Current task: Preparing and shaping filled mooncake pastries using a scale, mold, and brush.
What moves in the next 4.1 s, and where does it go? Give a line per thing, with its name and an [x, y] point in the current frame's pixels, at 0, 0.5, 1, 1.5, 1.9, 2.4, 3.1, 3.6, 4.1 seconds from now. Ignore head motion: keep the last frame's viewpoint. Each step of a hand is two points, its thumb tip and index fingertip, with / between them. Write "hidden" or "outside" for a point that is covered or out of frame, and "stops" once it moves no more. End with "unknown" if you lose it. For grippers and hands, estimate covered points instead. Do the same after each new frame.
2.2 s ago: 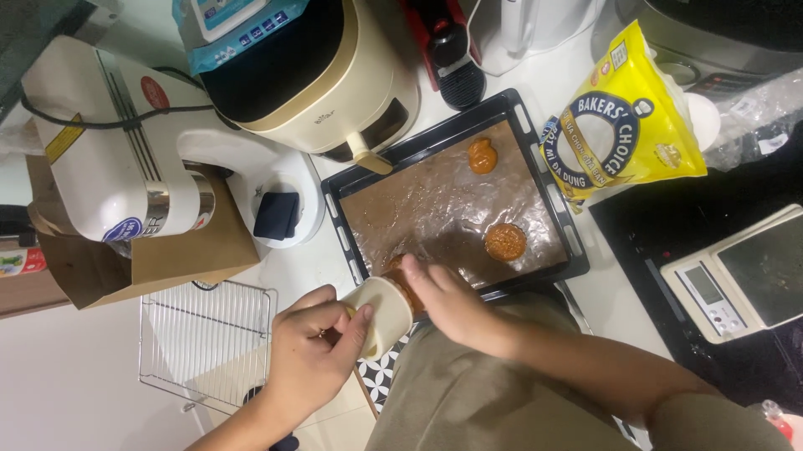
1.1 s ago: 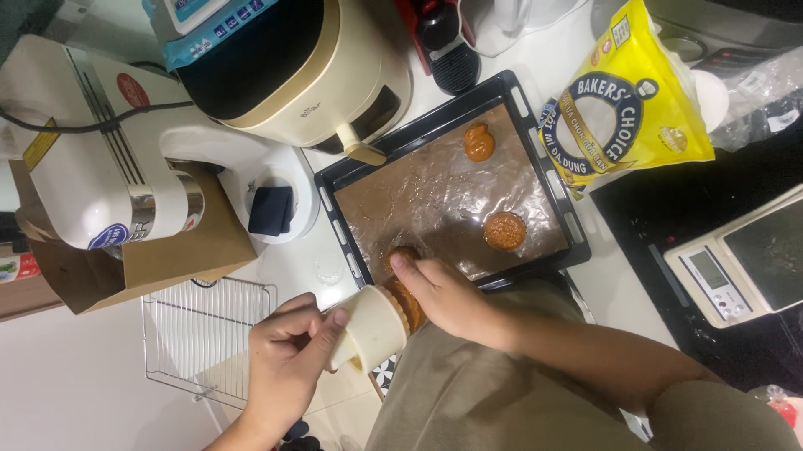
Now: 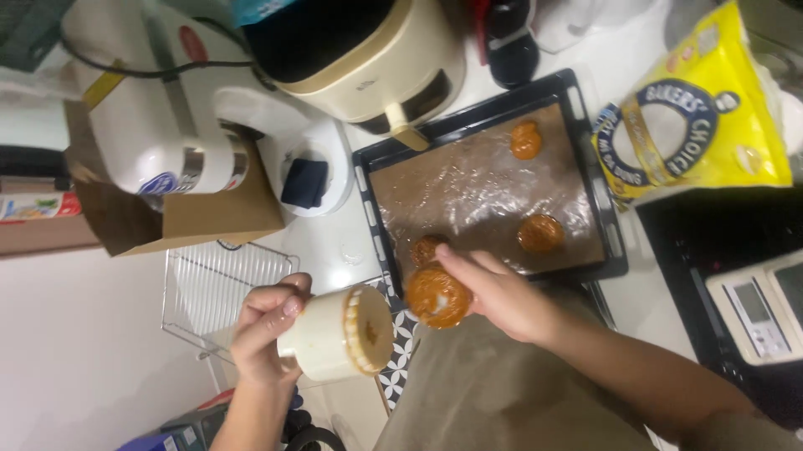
cream plastic mooncake mold: [336, 333] [332, 317] [326, 324] [327, 324] [330, 328] [334, 335] [337, 334] [337, 334] [345, 332]
round brown mooncake: [438, 296] [438, 259] [410, 276] [398, 291] [402, 299] [406, 298] [409, 303] [411, 303] [425, 272]
left hand: [297, 308]/[305, 317] [287, 305]/[295, 311] [283, 317]/[289, 327] [285, 317]/[289, 329] [285, 316]/[292, 329] [292, 319]/[298, 330] [292, 319]/[299, 333] [294, 320]/[300, 332] [300, 313]/[309, 328]
right hand: [449, 252]/[429, 280] [449, 246]/[427, 243] [395, 309]/[382, 252] [404, 316]/[371, 257] [403, 316]/[372, 271] [420, 298]/[380, 266] [430, 320]/[378, 270] [409, 324]/[381, 273] [431, 283]/[392, 251]

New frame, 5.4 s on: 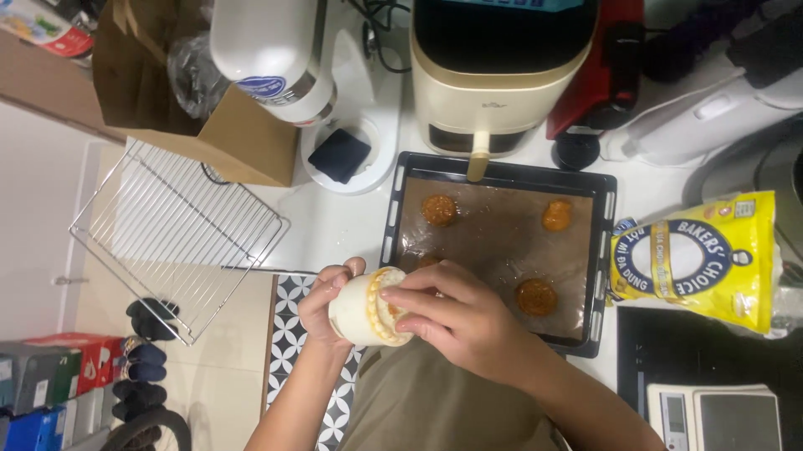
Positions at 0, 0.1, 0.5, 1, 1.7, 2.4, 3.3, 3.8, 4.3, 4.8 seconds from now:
cream plastic mooncake mold: [368, 308] [372, 308] [377, 310] [376, 312] [379, 326] [381, 330] [521, 307] outside outside outside
left hand: [337, 280]/[339, 300] [339, 280]/[342, 299] [347, 280]/[351, 293] [344, 281]/[345, 300] [344, 303]/[338, 320] [341, 303]/[336, 321] [529, 329]/[521, 336] unknown
right hand: [399, 330]/[388, 294] [404, 326]/[393, 298] [419, 325]/[415, 312] [420, 326]/[419, 312] [421, 342]/[425, 331] [434, 348]/[431, 338] outside outside outside outside

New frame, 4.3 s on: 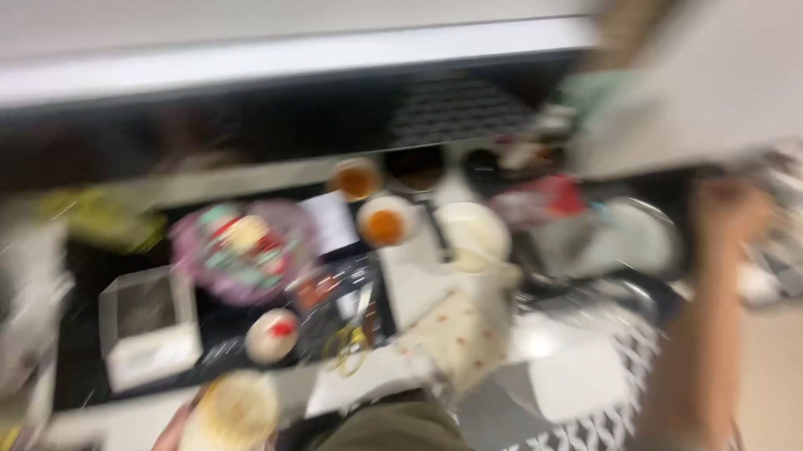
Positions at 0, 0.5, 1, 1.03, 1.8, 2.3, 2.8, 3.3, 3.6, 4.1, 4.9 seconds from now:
cream plastic mooncake mold: outside [301, 385] [169, 440] [148, 445] [231, 400] [245, 395] [237, 400] [235, 410] [218, 428] outside outside
red silicone pastry brush: [279, 330] [279, 330] [288, 331] [288, 331] [306, 333] [267, 364] [249, 390] [256, 369] [273, 357] stops
right hand: [701, 192]/[704, 195] [357, 340]/[316, 364] [273, 400]/[268, 384] [258, 400]/[250, 382] [303, 321]/[305, 327] [263, 363]/[269, 355] [242, 387]/[250, 379] [266, 360]/[269, 352] [276, 344]/[281, 342] [294, 346]/[305, 330] outside

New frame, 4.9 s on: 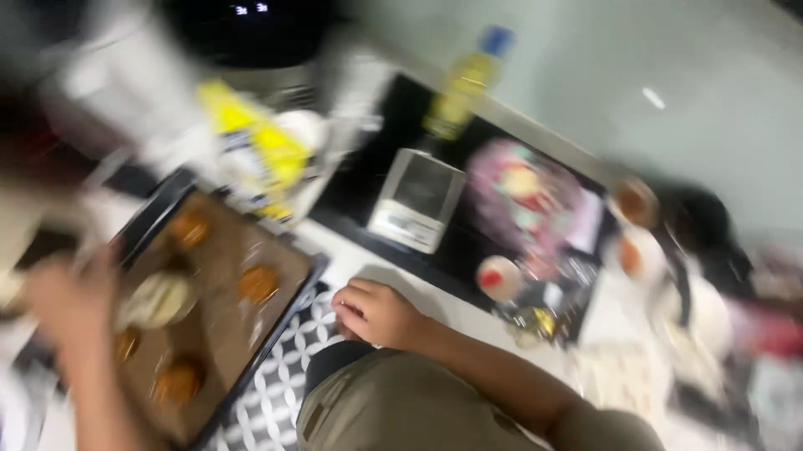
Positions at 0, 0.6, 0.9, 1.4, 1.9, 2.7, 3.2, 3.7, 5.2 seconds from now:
cream plastic mooncake mold: [157, 301] hidden hidden hidden hidden [173, 282] stops
small kitchen knife: [560, 268] [560, 268] [571, 252] [556, 275] [565, 345] [599, 353] [600, 352] [610, 350] [600, 377]
plastic packet of white paste: [615, 380] [615, 380] [634, 337] [632, 344] [614, 358] [624, 359] [630, 361] [649, 368] [648, 379]
left hand: [125, 248]/[104, 272] [556, 301]/[554, 298] [580, 291]/[576, 274] [570, 302]/[556, 290] [568, 377]/[559, 364] [618, 414]/[599, 366] [611, 413]/[595, 359] [604, 411]/[598, 353] [558, 406]/[567, 364]
right hand: [342, 313]/[339, 307] [584, 323]/[587, 318] [638, 359]/[682, 355] [602, 328]/[604, 303] [592, 322]/[587, 316] [580, 297]/[577, 302] [580, 300]/[581, 308] [597, 306]/[596, 309] [601, 318]/[603, 314]

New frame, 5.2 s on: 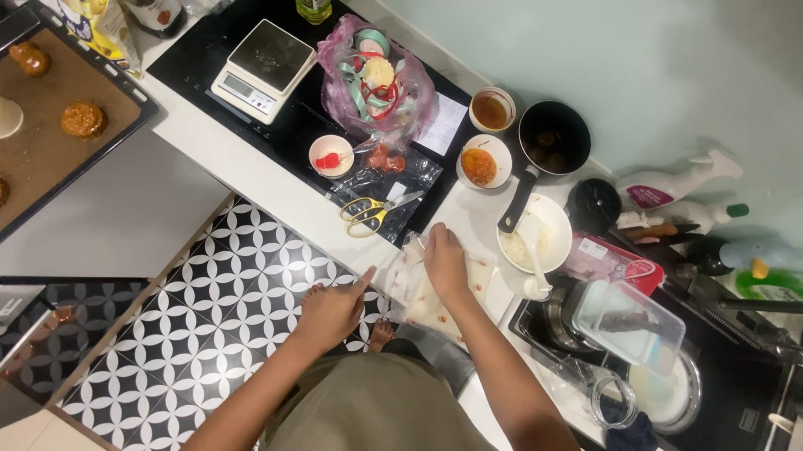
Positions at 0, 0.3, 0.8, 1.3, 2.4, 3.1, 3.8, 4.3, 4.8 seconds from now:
small kitchen knife: [380, 266] [391, 207] [411, 191] [411, 191] [411, 191] [411, 191] [411, 191] [411, 191] [463, 208]
plastic packet of white paste: [439, 291] [430, 276] [418, 277] [428, 268] [428, 268] [428, 268] [428, 268] [428, 268] [487, 263]
chunk of white paste: hidden hidden hidden [370, 221] [291, 244] [279, 61] [298, 36] stops
yellow-handled scissors: [374, 212] [374, 212] [374, 212] [374, 212] [374, 212] [374, 234] [378, 229] [415, 200] [415, 200]
clear bag of salted egg yolks: [389, 179] [389, 179] [389, 179] [389, 179] [409, 187] [405, 193] [405, 185] [423, 167] [423, 167]
left hand: [357, 304]/[376, 268] [371, 250]/[386, 217] [369, 246]/[373, 230] [378, 227]/[384, 219] [298, 243]/[305, 239] [280, 48]/[262, 39] [211, 121]/[213, 124] [316, 215]/[299, 213] [441, 238]/[442, 219]
right hand: [429, 241]/[431, 238] [400, 255]/[401, 235] [413, 243]/[412, 226] [394, 204]/[390, 197] [374, 194]/[370, 187] [368, 185]/[375, 176] [380, 186]/[378, 176] [422, 234]/[429, 229] [466, 287]/[489, 276]

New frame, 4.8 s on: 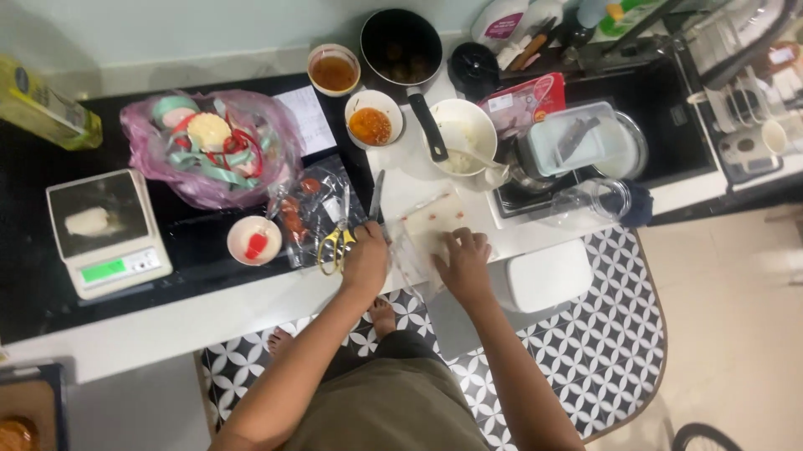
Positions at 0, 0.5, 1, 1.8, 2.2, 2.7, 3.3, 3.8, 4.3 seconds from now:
small kitchen knife: [376, 210] [407, 271] [411, 278] [418, 279] [415, 287] [408, 263] [414, 261] [413, 261] [421, 265]
plastic packet of white paste: [433, 233] [435, 239] [437, 243] [442, 242] [439, 243] [458, 238] [464, 232] stops
left hand: [384, 242]/[370, 228] [405, 307]/[394, 305] [403, 318]/[394, 314] [410, 317]/[403, 314] [399, 317]/[391, 312] [384, 286]/[381, 275] [376, 283]/[381, 272] [380, 282]/[383, 271] [395, 283]/[387, 283]
right hand: [436, 258]/[443, 235] [425, 260]/[430, 254] [421, 266]/[436, 256] [415, 270]/[439, 241] [412, 270]/[438, 236] [451, 278]/[446, 248] [427, 266]/[449, 252] [423, 265]/[451, 252] [442, 274]/[444, 259]

